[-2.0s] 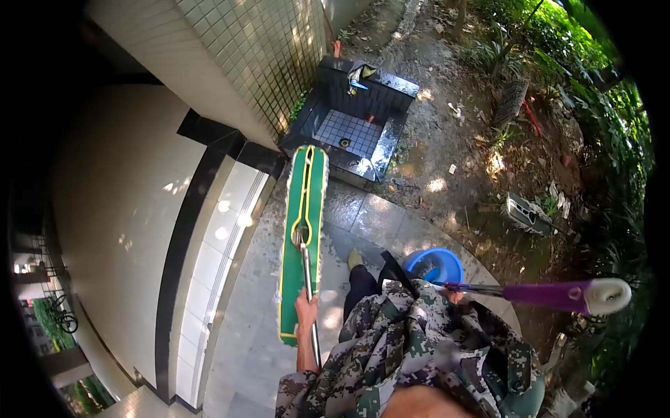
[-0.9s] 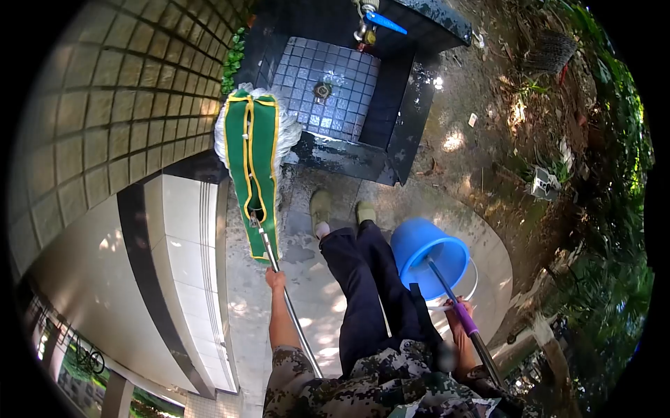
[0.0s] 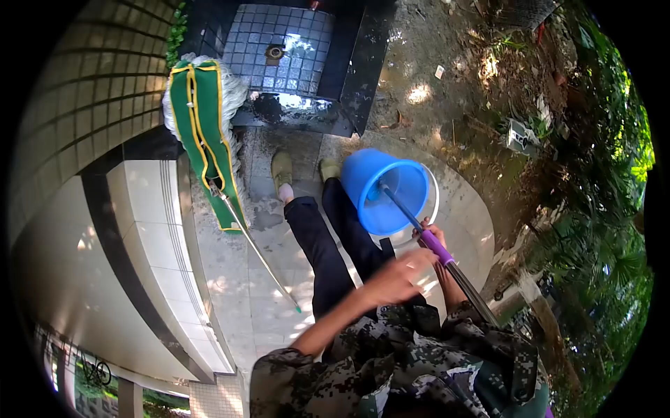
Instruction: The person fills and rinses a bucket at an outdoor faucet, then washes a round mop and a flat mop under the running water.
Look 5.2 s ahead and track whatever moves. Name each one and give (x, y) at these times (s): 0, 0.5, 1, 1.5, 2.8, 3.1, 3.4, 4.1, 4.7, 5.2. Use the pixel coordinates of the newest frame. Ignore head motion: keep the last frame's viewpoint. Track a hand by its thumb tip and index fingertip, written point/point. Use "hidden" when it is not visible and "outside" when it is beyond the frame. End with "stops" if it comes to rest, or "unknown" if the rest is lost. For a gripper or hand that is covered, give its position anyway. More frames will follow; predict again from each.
round mop with purple grips: (437, 248) (467, 237) (503, 245) outside (169, 76) stops
blue plastic bucket: (385, 192) (404, 202) (436, 208) (435, 196) (399, 232) (407, 227) (405, 222) (404, 226) (402, 223) (401, 218)
left hand: (415, 281)/(426, 250) (499, 247)/(494, 245) (556, 265)/(539, 281) unknown
right hand: (424, 229)/(424, 223) (447, 222)/(439, 216) (454, 209)/(454, 210) (449, 207)/(449, 208) (416, 281)/(419, 282) (415, 277)/(420, 276) (419, 272)/(422, 270) (417, 277)/(420, 275) (411, 282)/(414, 280) (411, 273)/(414, 268)

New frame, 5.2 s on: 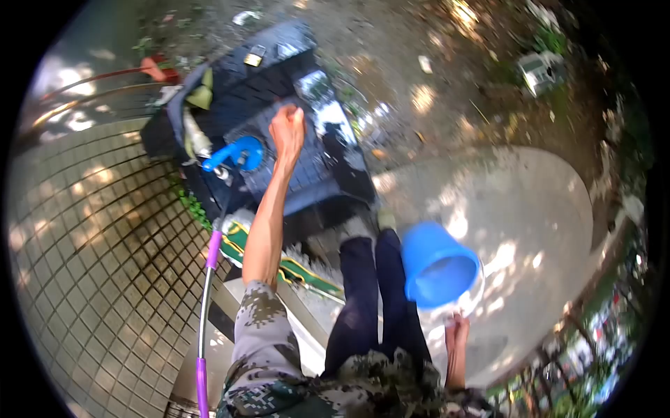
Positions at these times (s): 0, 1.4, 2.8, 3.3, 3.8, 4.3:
blue plastic bucket: (439, 266) (313, 316) (282, 256) (277, 236) (246, 224) (248, 217)
left hand: (299, 113)/(297, 112) (326, 324)/(331, 316) (258, 212)/(268, 207) (271, 176)/(281, 178) (263, 280)/(272, 270) (273, 262)/(270, 251)
right hand: (456, 315)/(461, 308) (307, 340)/(312, 327) (240, 214)/(249, 208) (253, 178)/(263, 181) (259, 300)/(262, 288) (252, 231)/(238, 214)

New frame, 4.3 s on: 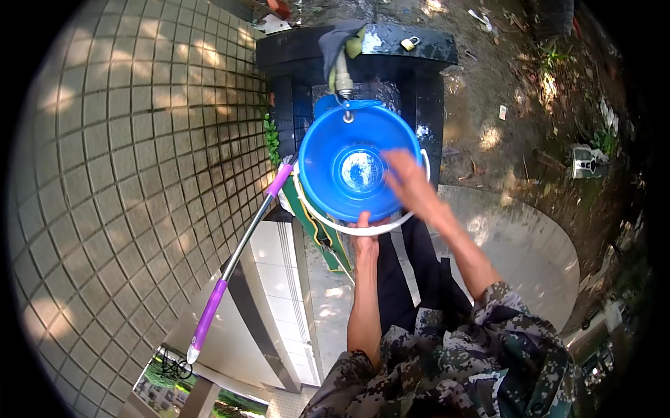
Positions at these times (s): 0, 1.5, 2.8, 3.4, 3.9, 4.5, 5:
blue plastic bucket: (360, 165) (356, 161) (365, 126) (351, 133) (372, 146) (358, 144) (363, 149)
blue faucet lever: (361, 104) (351, 108) (352, 115) stops
left hand: (369, 211)/(363, 201) (354, 198)/(348, 191) (342, 167)/(338, 167) (332, 171)/(331, 170) (331, 167)/(332, 167) (340, 187)/(338, 181) (347, 185)/(335, 171)
right hand: (385, 176)/(382, 158) (351, 112)/(363, 110) (412, 128)/(428, 110) (362, 117)/(364, 118) (412, 166)/(407, 164) (385, 181)/(390, 173) (395, 174)/(392, 173)

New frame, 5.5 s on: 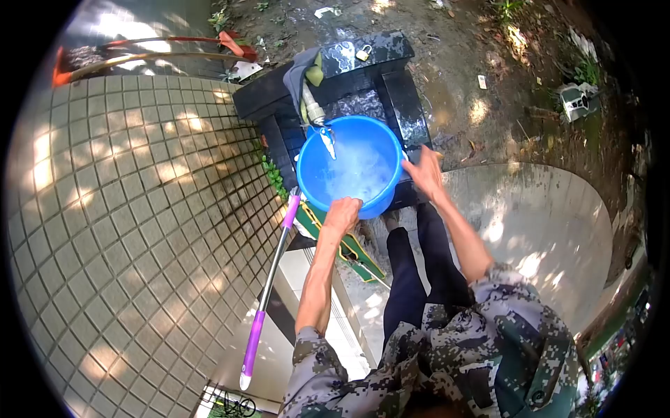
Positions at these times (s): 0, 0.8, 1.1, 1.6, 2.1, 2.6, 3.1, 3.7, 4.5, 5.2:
blue plastic bucket: (350, 167) (352, 177) (353, 173) (356, 175) (355, 232) (348, 226) (360, 235) (356, 220) (352, 171) (359, 171)
left hand: (354, 214)/(354, 211) (349, 230)/(358, 219) (362, 225)/(366, 215) (337, 214)/(346, 206) (317, 216)/(329, 218) (324, 192)/(330, 197) (346, 254)/(354, 249) (343, 256)/(349, 253) (318, 184)/(325, 178) (327, 188)/(335, 179)
right hand: (402, 163)/(421, 149) (392, 177)/(398, 170) (378, 207)/(391, 200) (387, 186)/(387, 185) (381, 196)/(376, 198) (378, 191)/(371, 191) (398, 208)/(394, 210) (397, 211)/(393, 210) (384, 146)/(385, 146) (387, 144)/(387, 143)

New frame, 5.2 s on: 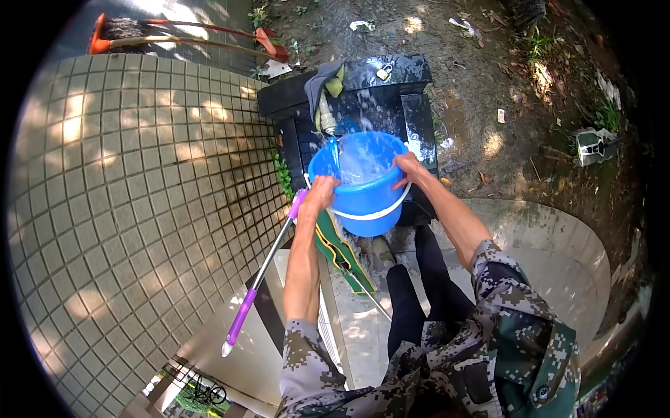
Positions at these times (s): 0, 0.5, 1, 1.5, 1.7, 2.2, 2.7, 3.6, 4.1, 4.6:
blue plastic bucket: (361, 183) (377, 179) (366, 182) (362, 182) (358, 185) (354, 187) (353, 184) (360, 171) (360, 173) (364, 176)
left hand: (329, 194)/(338, 187) (342, 197)/(352, 189) (351, 201)/(362, 194) (345, 196)/(351, 190) (353, 197)/(358, 189) (336, 200)/(345, 196) (348, 207)/(352, 199) (361, 209)/(360, 207) (354, 208)/(354, 206) (341, 217)/(346, 212)
right hand: (392, 162)/(394, 161) (410, 173)/(410, 173) (403, 190)/(404, 183) (384, 183)/(382, 180) (376, 190)/(372, 187) (391, 184)/(381, 179) (372, 197)/(369, 194) (384, 200)/(384, 202) (373, 201)/(375, 203) (365, 216)/(364, 216)

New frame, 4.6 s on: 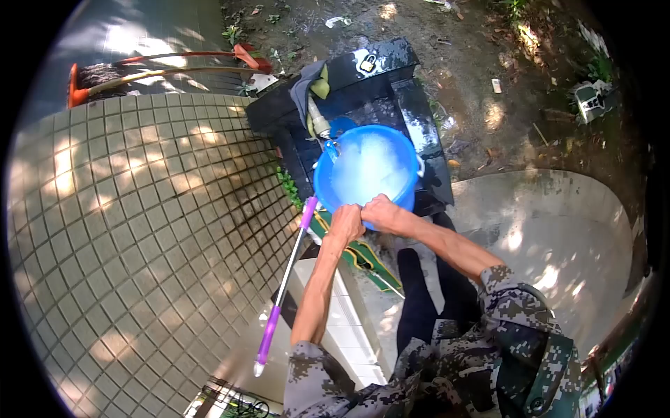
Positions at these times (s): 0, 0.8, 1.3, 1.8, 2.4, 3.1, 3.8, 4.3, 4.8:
blue plastic bucket: (366, 176) (367, 190) (371, 238) (362, 236) (356, 278) (376, 246) (363, 215) (359, 216) (347, 216)
left hand: (350, 222)/(355, 216) (348, 222)/(350, 218) (338, 242)/(340, 240) (341, 222)/(341, 222) (336, 278)/(341, 277) (379, 300)/(379, 297) (386, 258)/(385, 252) (361, 219)/(362, 212) (355, 225)/(354, 223)
right hand: (374, 216)/(373, 216) (377, 211)/(376, 209) (376, 227)/(367, 224) (381, 214)/(367, 207) (402, 227)/(402, 232) (436, 246)/(424, 229) (382, 267)/(361, 258) (347, 222)/(342, 207) (335, 220)/(336, 212)

